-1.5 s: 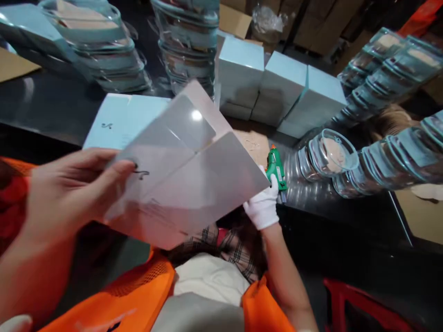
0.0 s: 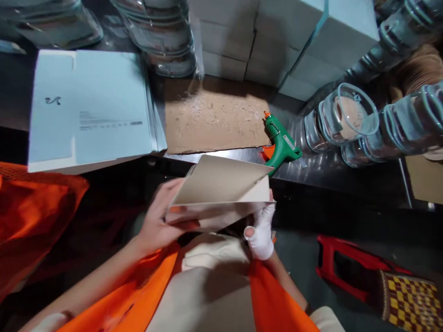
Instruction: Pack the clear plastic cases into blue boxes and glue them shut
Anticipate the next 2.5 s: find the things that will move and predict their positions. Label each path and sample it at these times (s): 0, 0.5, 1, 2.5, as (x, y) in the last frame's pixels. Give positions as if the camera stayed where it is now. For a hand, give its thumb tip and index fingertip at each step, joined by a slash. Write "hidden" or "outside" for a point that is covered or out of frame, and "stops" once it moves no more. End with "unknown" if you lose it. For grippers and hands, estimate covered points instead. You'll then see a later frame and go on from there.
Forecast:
light blue cardboard box: (221, 196) (232, 211) (208, 200) (223, 207)
right hand: (242, 222)/(261, 190) (257, 206)/(269, 185) (267, 161)/(279, 164) unknown

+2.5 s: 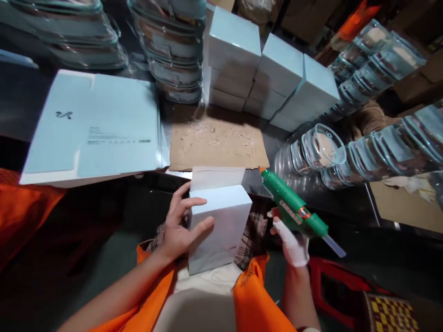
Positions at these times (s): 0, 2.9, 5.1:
light blue cardboard box: (218, 223) (200, 206) (253, 181)
clear plastic case: (323, 148) (321, 220) hidden
left hand: (210, 214)/(204, 203) (160, 205)/(174, 199) (225, 215)/(230, 181)

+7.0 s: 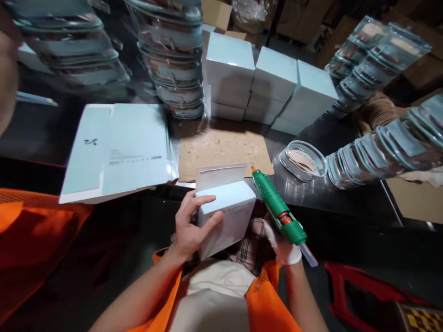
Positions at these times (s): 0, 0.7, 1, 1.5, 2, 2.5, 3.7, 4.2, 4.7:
green hot glue gun: (278, 209) (276, 173) stops
light blue cardboard box: (226, 214) (231, 227) (228, 235) (228, 229) (272, 132) (241, 27) (245, 34) stops
left hand: (218, 211)/(213, 200) (216, 217)/(212, 206) (208, 207)/(195, 180) (218, 209)/(217, 210) (189, 207)/(152, 155) (243, 71)/(215, 56) (242, 72)/(214, 50) (233, 79)/(225, 74) (234, 84)/(218, 75)

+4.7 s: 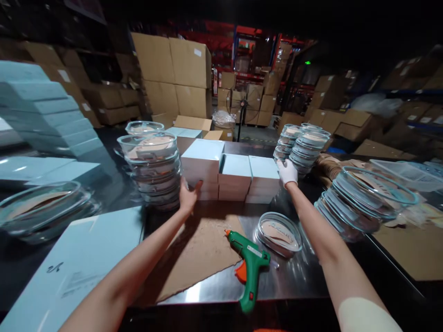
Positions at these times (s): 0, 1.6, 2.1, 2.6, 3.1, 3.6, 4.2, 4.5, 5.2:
green hot glue gun: (249, 256) (249, 256) (249, 256) (249, 256) (244, 254) (271, 277) (232, 314) (263, 284) (242, 249)
light blue cardboard box: (76, 263) outside outside outside (174, 321) (202, 331) outside (202, 331) outside
left hand: (201, 180)/(189, 174) outside/(175, 330) unknown
right hand: (277, 160)/(279, 159) outside outside/(252, 297) (234, 317)/(239, 286) (242, 278)/(254, 277) (248, 310)/(248, 312) outside (249, 305)/(251, 301) (228, 275)/(229, 261)

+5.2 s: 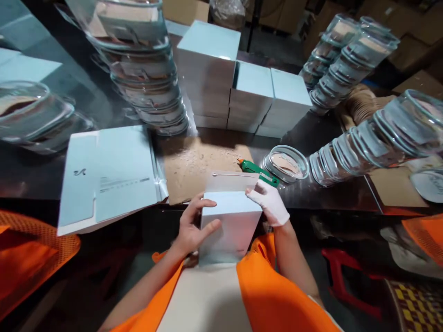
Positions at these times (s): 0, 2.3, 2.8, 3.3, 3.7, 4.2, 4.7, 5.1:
green hot glue gun: (259, 172) (259, 172) (259, 172) (259, 172) (267, 183) (302, 178) (250, 216) (271, 201)
light blue cardboard box: (228, 224) (255, 188) (236, 188) (232, 189) (232, 188) (214, 208) (227, 221) (224, 215)
clear plastic case: (285, 164) hidden (231, 193) hidden hidden hidden hidden hidden
left hand: (217, 220)/(212, 208) (247, 221)/(231, 173) (210, 218)/(205, 192) (214, 214)/(213, 198) (225, 212)/(217, 201) (202, 207)/(193, 198) (229, 209)/(225, 201) (218, 210)/(212, 201)

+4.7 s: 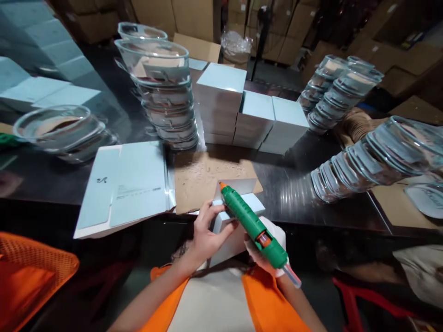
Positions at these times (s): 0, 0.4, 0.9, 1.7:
green hot glue gun: (252, 226) (273, 212) (266, 187) (265, 185)
light blue cardboard box: (230, 231) (227, 223) (221, 228) (229, 231)
left hand: (232, 219)/(229, 211) (222, 220)/(217, 210) (212, 218)/(206, 210) (224, 218)/(219, 214)
right hand: (244, 234)/(252, 238) (260, 225)/(267, 229) (269, 183)/(270, 197) (242, 221)/(234, 211)

